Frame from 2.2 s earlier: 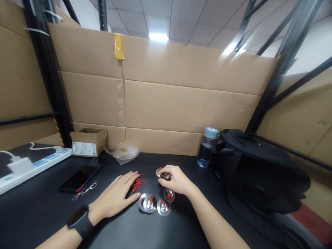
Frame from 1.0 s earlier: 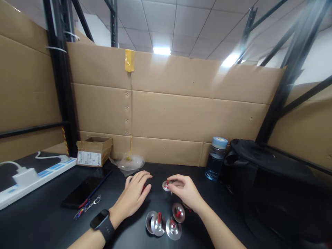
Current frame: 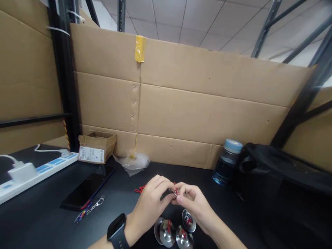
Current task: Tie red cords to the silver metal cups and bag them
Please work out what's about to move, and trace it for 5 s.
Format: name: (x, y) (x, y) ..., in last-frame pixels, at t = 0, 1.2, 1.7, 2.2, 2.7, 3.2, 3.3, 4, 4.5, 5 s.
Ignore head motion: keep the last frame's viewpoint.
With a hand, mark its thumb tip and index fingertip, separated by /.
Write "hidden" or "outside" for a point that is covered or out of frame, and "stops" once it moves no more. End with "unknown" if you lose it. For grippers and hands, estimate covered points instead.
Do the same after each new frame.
silver metal cup: (174, 192) (176, 192) (175, 190) (203, 190) (194, 195) stops
silver metal cup: (168, 233) (168, 233) (168, 233) (168, 233) (168, 233) (168, 233) (168, 233) (168, 235) (168, 212) (173, 198)
red cord loop: (176, 192) (171, 193) (170, 195) (153, 194) hidden hidden hidden hidden hidden hidden
left hand: (174, 192)/(174, 192) (173, 197)/(175, 195) (166, 194)/(167, 197) (151, 192)/(152, 195) (162, 192)/(166, 191) (167, 212)/(173, 211) (167, 214)/(173, 214) (168, 225)/(176, 224) (166, 209)/(174, 211) (172, 196)/(175, 200)
right hand: (178, 196)/(182, 201) (174, 197)/(178, 187) (176, 196)/(178, 185) (202, 195)/(199, 190) (194, 199)/(192, 191) (194, 201)/(188, 193) (195, 200)/(188, 192) (197, 200)/(189, 192) (189, 193)/(182, 189) (172, 213)/(174, 204)

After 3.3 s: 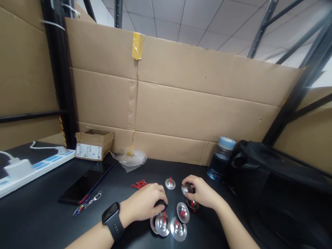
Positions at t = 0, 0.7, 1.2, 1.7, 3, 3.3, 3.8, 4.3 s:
silver metal cup: (163, 224) (163, 226) (164, 205) (169, 192) (171, 190) (168, 191) (177, 186) (191, 187)
red cord loop: (164, 217) hidden hidden hidden (174, 187) (172, 193) (157, 181) (150, 189)
left hand: (162, 208)/(169, 207) (163, 217)/(170, 216) (161, 203)/(169, 204) (167, 190)/(170, 194) (170, 190)/(171, 192) (164, 199)/(166, 199) (151, 185)/(155, 185) (145, 190)/(147, 192)
right hand: (189, 195)/(183, 187) (191, 194)/(184, 187) (184, 188)/(177, 183) (167, 206)/(169, 198) (170, 200)/(168, 182) (169, 205)/(167, 190) (178, 195)/(173, 181) (194, 192)/(188, 187)

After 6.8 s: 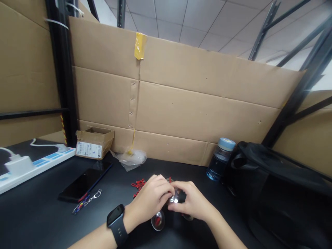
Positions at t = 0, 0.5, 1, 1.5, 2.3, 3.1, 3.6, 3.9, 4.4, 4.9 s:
silver metal cup: (174, 198) (170, 185) (170, 186) (170, 186) (169, 187) (189, 188) (189, 188) stops
silver metal cup: (158, 221) (158, 221) (158, 221) (158, 221) (158, 221) (158, 221) (158, 223) (157, 227) (161, 232) (156, 207)
red cord loop: hidden hidden (174, 182) (171, 188) hidden (149, 187) hidden hidden hidden hidden
red cord loop: (158, 221) (158, 221) (158, 221) (158, 221) (158, 221) (158, 221) (157, 227) (158, 229) (161, 233) (157, 204)
left hand: (170, 194)/(173, 197) (168, 191)/(172, 190) (172, 191)/(172, 191) (167, 191)/(169, 188) (166, 196)/(166, 198) (144, 186)/(149, 186) (156, 224)/(162, 216) (147, 232)/(156, 215) (157, 245)/(160, 222) (156, 205)/(154, 203)
right hand: (169, 210)/(168, 197) (171, 189)/(172, 189) (171, 192)/(177, 187) (168, 196)/(172, 184) (168, 198)/(170, 187) (190, 197)/(185, 187) (188, 195)/(183, 186) (188, 195)/(182, 186) (187, 196)/(182, 186) (183, 191)/(179, 182)

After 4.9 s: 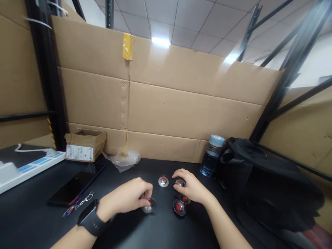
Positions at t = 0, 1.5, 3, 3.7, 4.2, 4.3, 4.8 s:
silver metal cup: (148, 205) (164, 188) (167, 186) (174, 191) (173, 190) (173, 190) (173, 193)
red cord loop: (150, 202) (168, 190) (145, 190) hidden hidden hidden hidden
left hand: (149, 203)/(147, 202) (166, 196)/(163, 191) (137, 197)/(144, 194) (150, 206)/(156, 203) (158, 219)/(163, 215) (159, 219)/(165, 212) (161, 226)/(171, 206)
right hand: (176, 188)/(172, 180) (162, 199)/(165, 190) (165, 194)/(171, 192) (170, 196)/(171, 192) (169, 195)/(169, 192) (169, 196)/(168, 192) (174, 199)/(167, 194)

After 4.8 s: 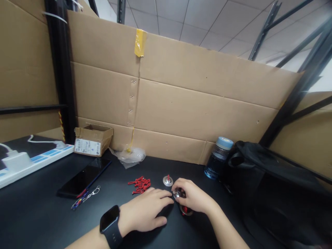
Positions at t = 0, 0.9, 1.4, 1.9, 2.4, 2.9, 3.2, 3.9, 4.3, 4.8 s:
silver metal cup: (179, 194) (178, 188) (178, 187) (176, 187) (178, 191) (191, 181) (188, 184) (187, 186) stops
silver metal cup: (186, 209) (186, 209) (185, 210) (179, 216) (179, 220) (169, 212) (169, 213) (164, 192) (170, 190) (190, 176)
red cord loop: (185, 210) (185, 210) (183, 213) (181, 217) (178, 222) (169, 213) (169, 214) (169, 197) (169, 188) (152, 183)
left hand: (166, 226)/(176, 207) (172, 233)/(184, 206) (180, 242)/(190, 218) (177, 218)/(179, 221) (177, 221)/(179, 223) (167, 210)/(165, 214) (167, 211)/(166, 214) (161, 196)/(164, 198) (163, 194)/(170, 194) (150, 181)/(154, 183)
right hand: (179, 200)/(173, 194) (181, 194)/(175, 187) (180, 193)/(175, 185) (177, 196)/(173, 182) (182, 200)/(168, 188) (192, 187)/(187, 178) (187, 189)/(185, 182) (178, 195)/(173, 179) (167, 202)/(163, 184) (186, 183)/(185, 174)

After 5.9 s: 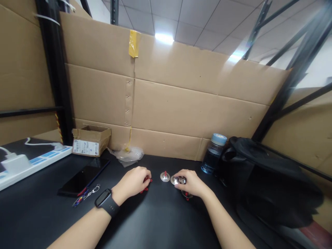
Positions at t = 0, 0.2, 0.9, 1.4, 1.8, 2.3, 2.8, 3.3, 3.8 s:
silver metal cup: (177, 180) (178, 180) (181, 180) (183, 181) (183, 181) (185, 182) (186, 181) (185, 182) (186, 186)
right hand: (177, 185)/(173, 178) (176, 186)/(173, 179) (184, 181)/(182, 181) (185, 183)/(185, 180) (187, 183)/(184, 177) (188, 183)/(186, 179) (188, 183)/(186, 180) (184, 183)/(185, 183) (191, 196)/(181, 187)

